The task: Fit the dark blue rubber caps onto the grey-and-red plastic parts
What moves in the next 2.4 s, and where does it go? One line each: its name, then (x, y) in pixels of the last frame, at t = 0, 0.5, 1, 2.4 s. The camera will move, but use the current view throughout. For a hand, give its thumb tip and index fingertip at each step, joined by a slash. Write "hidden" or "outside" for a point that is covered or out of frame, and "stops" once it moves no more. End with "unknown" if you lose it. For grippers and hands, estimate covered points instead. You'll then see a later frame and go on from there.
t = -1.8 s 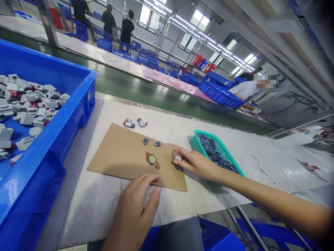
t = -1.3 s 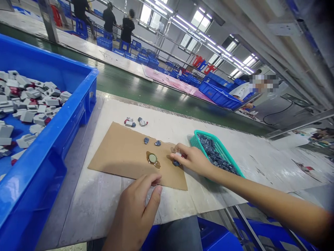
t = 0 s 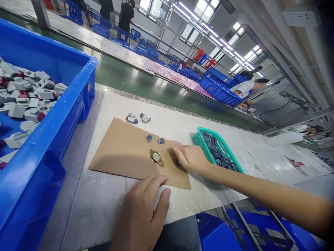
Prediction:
grey plastic part with blue cap: (178, 162) (176, 162) hidden (249, 222)
left hand: (165, 188)/(170, 181) (165, 188)/(170, 181) (164, 185)/(168, 178) (240, 207)/(232, 205)
right hand: (174, 148)/(178, 159) (171, 150)/(178, 160) (171, 153)/(174, 159) (265, 208)/(238, 224)

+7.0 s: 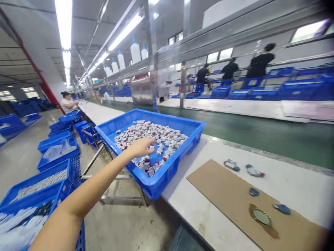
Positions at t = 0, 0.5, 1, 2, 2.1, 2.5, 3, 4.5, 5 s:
grey-and-red plastic part: hidden hidden (210, 200) (214, 200) (214, 200) (219, 207) (218, 207) (228, 217) (226, 216)
dark blue rubber cap: hidden hidden outside (275, 226) (273, 225) (270, 219) hidden (287, 223) (287, 223)
left hand: (156, 147)/(156, 144) (161, 139)/(160, 136) (212, 205)/(205, 189) (219, 201)/(208, 196) (219, 202)/(208, 195) (227, 211)/(215, 202) (226, 213)/(212, 201) (241, 226)/(221, 210) (236, 221)/(220, 208)

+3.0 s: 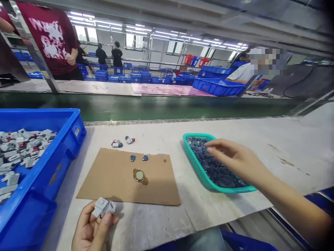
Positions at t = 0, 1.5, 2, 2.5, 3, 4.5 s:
grey-and-red plastic part: (104, 207) (112, 211) (111, 210) (110, 212) (111, 212) (100, 209)
dark blue rubber cap: hidden hidden (165, 162) (151, 174) (147, 175) (128, 178)
left hand: (109, 210)/(100, 201) (121, 213)/(109, 204) (118, 212)/(107, 204) (116, 213)/(107, 204) (116, 212)/(107, 204) (106, 209)/(104, 200)
right hand: (207, 146)/(203, 146) (203, 147)/(197, 145) (163, 162)/(160, 163) (149, 174)/(146, 172) (148, 178)/(141, 175) (127, 184)/(123, 177)

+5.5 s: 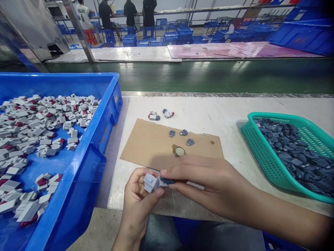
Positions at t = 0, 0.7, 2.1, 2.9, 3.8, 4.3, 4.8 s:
grey-and-red plastic part: (153, 183) (157, 182) (198, 190) (226, 160) (209, 149) hidden hidden
dark blue rubber cap: (168, 181) (170, 178) (201, 206) (230, 170) (210, 157) (215, 156) hidden
left hand: (165, 187)/(153, 175) (170, 187)/(156, 176) (206, 209)/(190, 173) (188, 188)/(178, 162) (183, 186)/(180, 170) stops
right hand: (174, 182)/(161, 177) (176, 187)/(158, 169) (207, 188)/(199, 195) (217, 142)/(213, 162) (202, 134)/(207, 150) (199, 139)/(214, 149) (205, 144)/(213, 157)

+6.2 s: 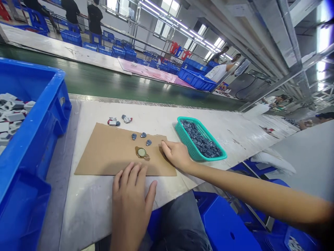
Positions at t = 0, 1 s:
left hand: (151, 180)/(148, 167) (211, 195)/(212, 182)
right hand: (162, 143)/(165, 153) (182, 166)/(199, 192)

